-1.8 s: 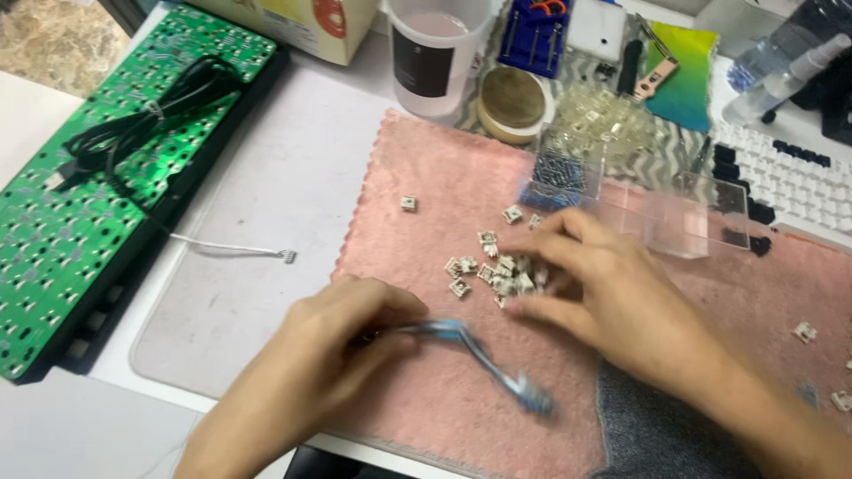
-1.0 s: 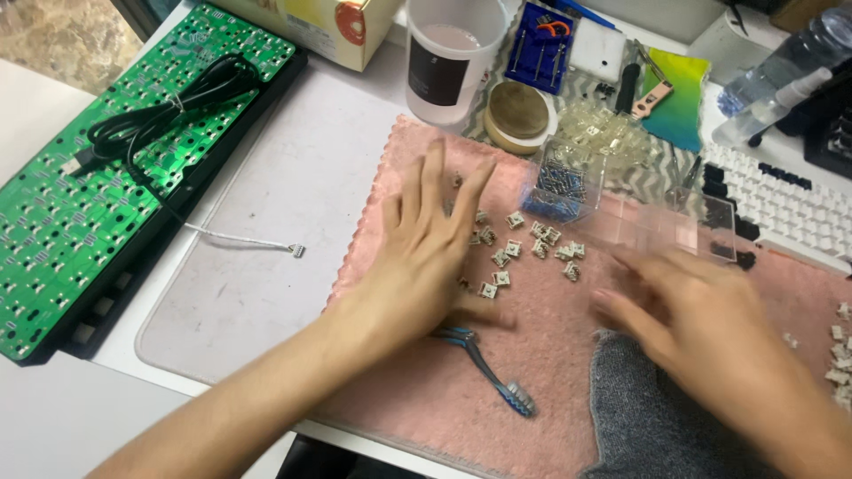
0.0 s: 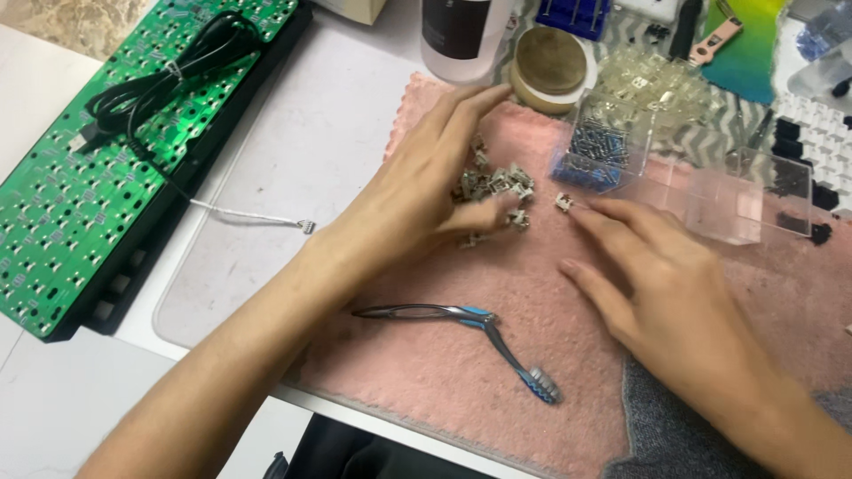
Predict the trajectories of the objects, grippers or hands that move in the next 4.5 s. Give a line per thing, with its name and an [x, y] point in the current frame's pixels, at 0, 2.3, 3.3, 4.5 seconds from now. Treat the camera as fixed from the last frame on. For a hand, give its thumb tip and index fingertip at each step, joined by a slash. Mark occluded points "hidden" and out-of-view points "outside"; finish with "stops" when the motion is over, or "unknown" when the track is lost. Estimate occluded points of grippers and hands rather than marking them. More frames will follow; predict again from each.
gray cloth: [692, 432] [667, 371] [758, 399] [719, 377]
pile of beige switch housings: [493, 193] [459, 180] stops
handful of white switch housings: hidden outside outside [693, 365]
left hand: [519, 208]/[511, 95] [627, 370]/[684, 362] [786, 334]/[793, 301] [694, 409]/[725, 326]
right hand: [567, 282]/[575, 214] outside outside [694, 415]/[692, 337]

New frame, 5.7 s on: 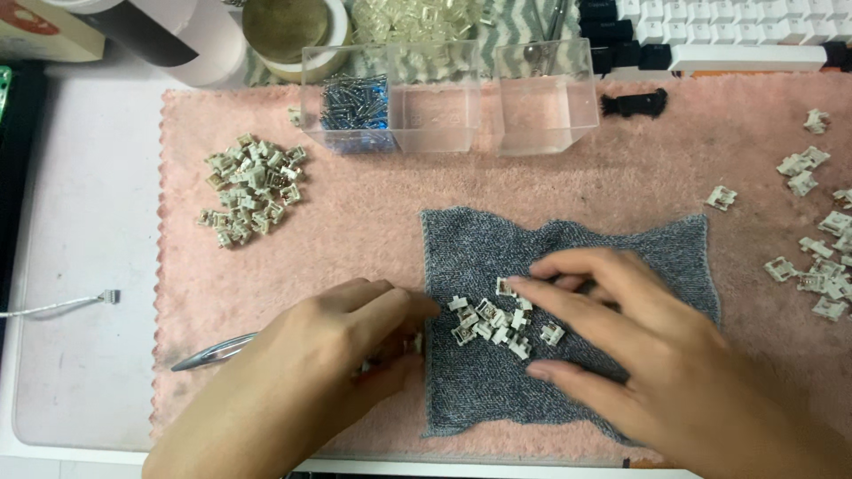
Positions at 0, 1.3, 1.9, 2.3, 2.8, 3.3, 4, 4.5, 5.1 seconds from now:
handful of white switch housings: [498, 323] [519, 319] [505, 313] [497, 310] [488, 306] stops
handful of white switch housings: hidden outside outside outside outside outside outside [850, 340] [628, 341]
left hand: [417, 369]/[435, 329] [527, 362]/[530, 286] [615, 343]/[645, 294] [615, 367]/[632, 323] [437, 325]/[480, 333] unknown
right hand: [540, 382]/[509, 291] [634, 358]/[616, 282] outside [816, 342]/outside [773, 302]/outside [791, 296]/[841, 288] [809, 300]/outside [793, 292]/[830, 335] [562, 306]/[606, 344]

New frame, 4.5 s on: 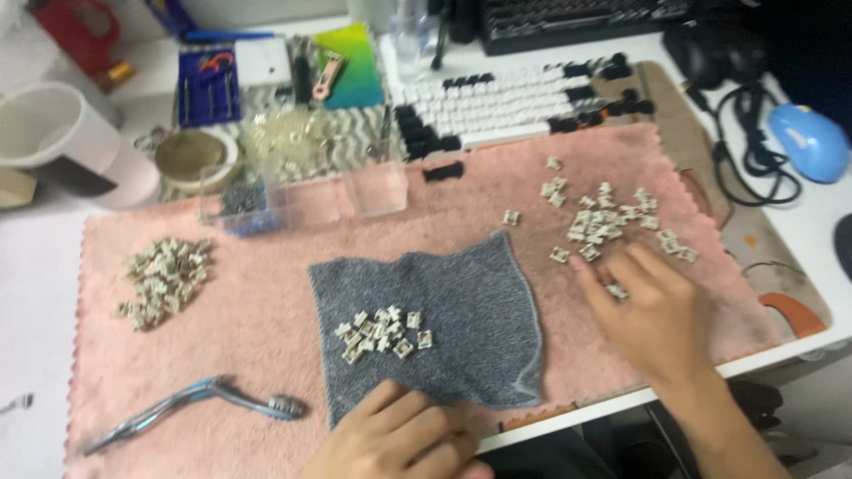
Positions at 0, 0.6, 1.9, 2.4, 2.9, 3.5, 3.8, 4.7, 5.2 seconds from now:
handful of white switch housings: [381, 333] [381, 333] [425, 327] [417, 329] [409, 331] [385, 336] [391, 334] [392, 329] [405, 327]
handful of white switch housings: [615, 289] [460, 311] [462, 320] [475, 322] [469, 320] stops
small bunch of white switch housings: hidden hidden hidden hidden hidden [596, 252] [588, 253] [512, 309] [520, 315]
left hand: [497, 471]/[466, 447] [486, 460]/[454, 457] [462, 351]/[458, 284] [472, 341]/[477, 294] [442, 356]/[437, 289] [395, 354]/[395, 305] [399, 351]/[392, 307] [385, 368]/[380, 313] [420, 364]/[414, 300]
right hand: [576, 266]/[607, 290] [411, 298]/[447, 319] [482, 354]/[460, 303] [519, 340]/[496, 306] [646, 329]/[638, 322] [562, 268]/[568, 245] [563, 272]/[565, 236] [510, 336]/[491, 304] [500, 354]/[477, 309]

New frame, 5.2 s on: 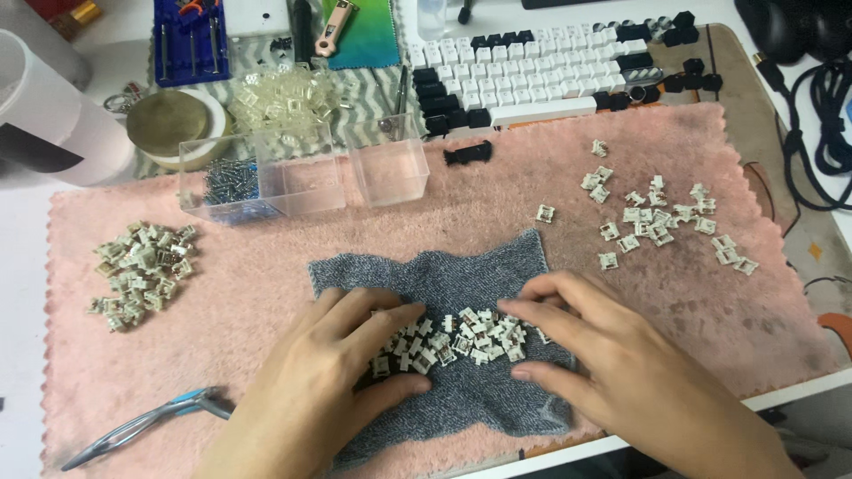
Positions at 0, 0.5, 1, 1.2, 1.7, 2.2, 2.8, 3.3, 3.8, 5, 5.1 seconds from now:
gray cloth: [442, 343] [442, 343] [450, 345] [451, 344] [439, 353] [435, 329] [437, 306] [435, 308] [439, 314] [433, 303] [432, 303]
small bunch of white switch housings: [543, 333] [539, 329] [534, 326] [534, 326] [534, 326] [513, 320] hidden hidden hidden hidden hidden
left hand: [429, 389]/[424, 315] [454, 389]/[446, 312] [415, 340]/[397, 276] [361, 297]/[359, 254] outside/[368, 442] [338, 376]/[325, 372] [348, 333]/[359, 330] [363, 377]/[401, 313] [432, 388]/[403, 324] [397, 338]/[389, 286] [395, 337]/[397, 295]
right hand: [519, 377]/[493, 320] [479, 382]/[458, 323] [526, 278]/[508, 246] [518, 286]/[485, 243] [570, 450]/[531, 428] [570, 337]/[553, 329] [547, 312]/[535, 290] [580, 332]/[476, 302] [528, 382]/[466, 320] [491, 322]/[472, 291] [490, 319]/[470, 304]

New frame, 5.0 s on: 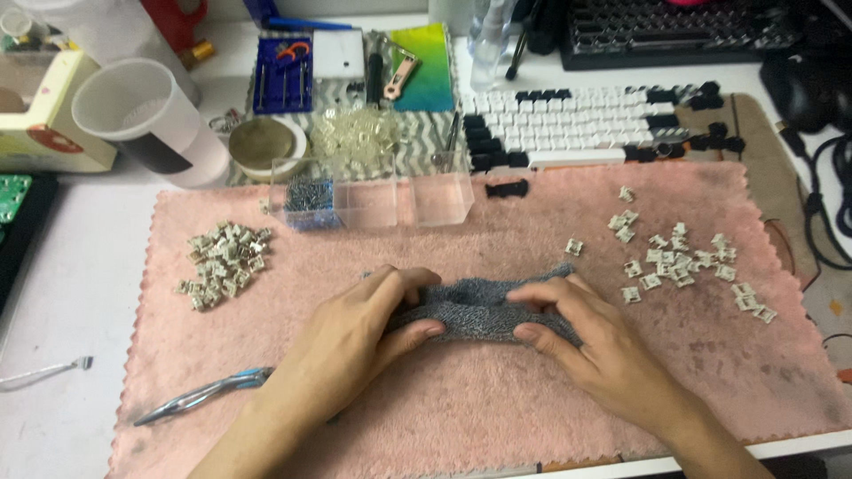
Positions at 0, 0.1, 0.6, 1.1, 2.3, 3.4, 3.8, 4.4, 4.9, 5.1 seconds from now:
gray cloth: [473, 313] [472, 312] [475, 320] [473, 311] [469, 296] [479, 330] [473, 330] [467, 341] [470, 340] [472, 329]
left hand: [440, 339]/[435, 294] [439, 337]/[443, 301] [449, 373]/[445, 312] [439, 345]/[443, 289] [381, 317]/[376, 305] [352, 357]/[362, 339] [362, 357]/[377, 339] [355, 368]/[371, 358] [371, 370]/[376, 355] [358, 357]/[366, 336]
right hand: [522, 337]/[506, 308] [522, 333]/[504, 319] [525, 330]/[501, 309] [517, 313]/[508, 297] [577, 323]/[554, 292] [601, 361]/[591, 320] [585, 351]/[570, 326] [585, 363]/[560, 355] [571, 364]/[557, 329] [587, 345]/[573, 314]

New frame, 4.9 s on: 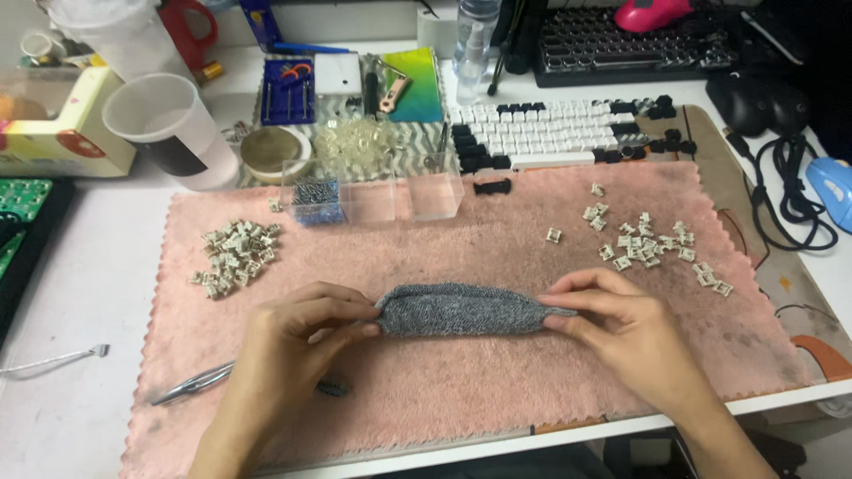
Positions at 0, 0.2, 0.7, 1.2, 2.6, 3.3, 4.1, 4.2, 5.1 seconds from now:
gray cloth: [463, 310] [465, 300] [467, 301] [471, 300] [449, 278] [462, 275] [456, 257] [438, 274] [459, 280]
left hand: [376, 337]/[380, 324] [363, 326]/[371, 307] [352, 313]/[343, 300] [354, 323]/[357, 308] [284, 342]/[277, 323] [300, 312]/[293, 317] [303, 313]/[300, 324] [296, 321]/[288, 334] [329, 320]/[332, 319]
right hand: [554, 333]/[541, 303] [567, 315]/[553, 289] [590, 332]/[575, 313] [585, 301]/[567, 286] [622, 281]/[609, 269] [596, 258]/[590, 251] [598, 255]/[590, 245] [593, 257]/[584, 246] [565, 280]/[554, 268]

